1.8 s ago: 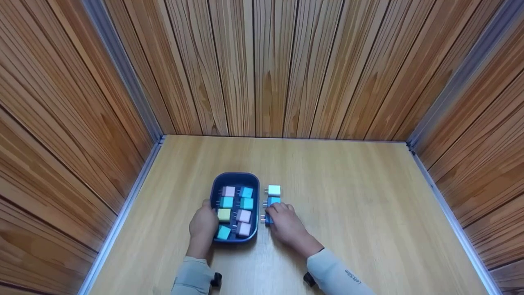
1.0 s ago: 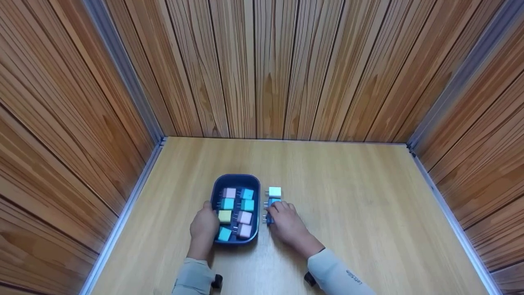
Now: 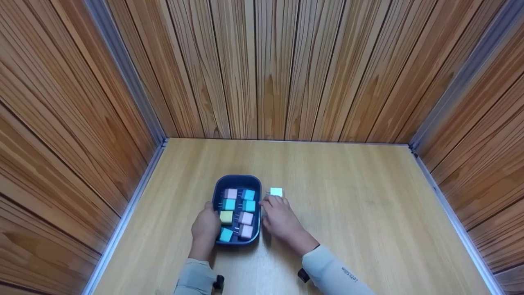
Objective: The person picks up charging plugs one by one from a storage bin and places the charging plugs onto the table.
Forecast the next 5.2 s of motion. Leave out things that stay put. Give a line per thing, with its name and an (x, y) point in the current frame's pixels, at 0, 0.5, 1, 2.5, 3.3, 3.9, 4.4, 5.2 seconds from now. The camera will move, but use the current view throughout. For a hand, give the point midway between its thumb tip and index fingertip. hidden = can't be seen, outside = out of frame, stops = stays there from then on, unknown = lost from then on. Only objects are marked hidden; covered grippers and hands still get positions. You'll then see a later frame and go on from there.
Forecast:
right hand: (264, 209) (257, 209) (248, 215) (233, 224) (232, 226) (230, 227) (229, 223) (229, 217)

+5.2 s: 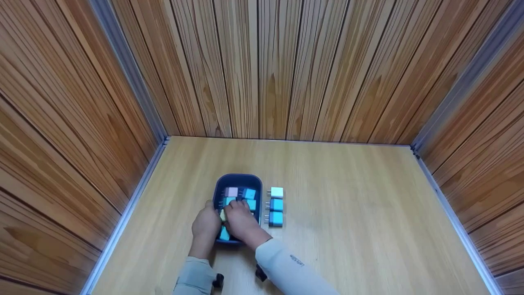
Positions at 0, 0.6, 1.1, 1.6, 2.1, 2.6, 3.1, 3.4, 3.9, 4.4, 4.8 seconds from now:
yellow charging plug: (223, 215) (223, 215) (225, 216) (232, 214) (234, 218) (238, 218) (246, 217) (250, 218) (259, 220) (267, 221) (274, 222)
right hand: (229, 216) (229, 215) (232, 215) (236, 214) (238, 217) (240, 217) (249, 216) (253, 217) (263, 218) (270, 219) (277, 222)

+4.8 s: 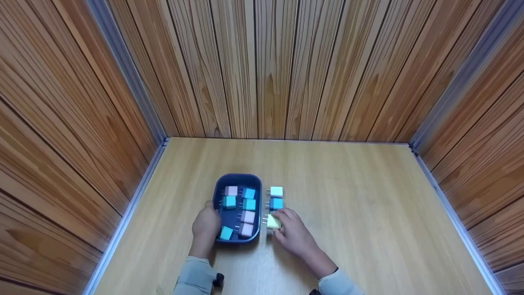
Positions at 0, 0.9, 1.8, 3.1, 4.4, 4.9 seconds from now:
yellow charging plug: (273, 221) (273, 231) (272, 234) (272, 234) (276, 230) (276, 230)
right hand: (276, 221) (276, 229) (275, 232) (276, 232) (274, 224) (259, 216)

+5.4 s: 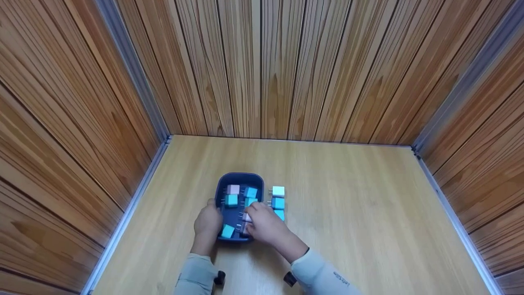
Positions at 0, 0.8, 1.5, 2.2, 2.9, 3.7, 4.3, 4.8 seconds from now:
pink charging plug: (246, 229) hidden hidden hidden hidden hidden (246, 215) (254, 210)
right hand: (249, 218) (247, 224) (246, 224) (247, 225) (247, 228) (245, 224) (250, 213) (257, 205)

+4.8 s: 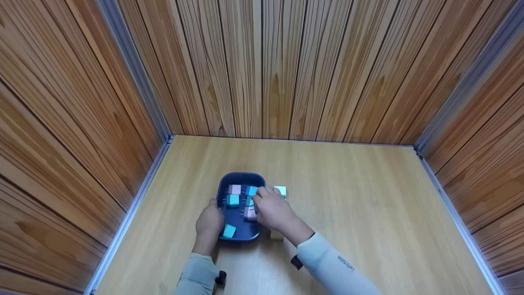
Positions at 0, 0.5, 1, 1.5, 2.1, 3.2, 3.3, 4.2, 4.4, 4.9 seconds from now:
pink charging plug: (255, 210) (261, 203) (267, 196) (274, 192) hidden (290, 187) (291, 188) (293, 193) stops
right hand: (258, 205) (264, 197) (269, 194) (278, 190) (284, 187) (294, 187) stops

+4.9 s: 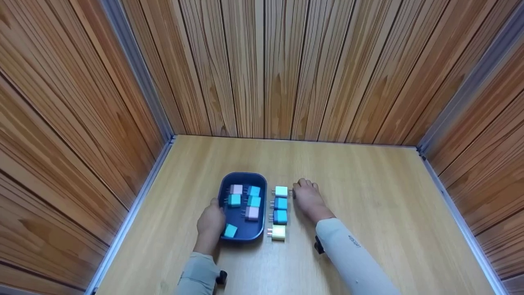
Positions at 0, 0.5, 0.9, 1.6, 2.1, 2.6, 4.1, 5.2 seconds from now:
right hand: (299, 189) (299, 188) (298, 188) (292, 182) (276, 184) (262, 191) (251, 207) (252, 208)

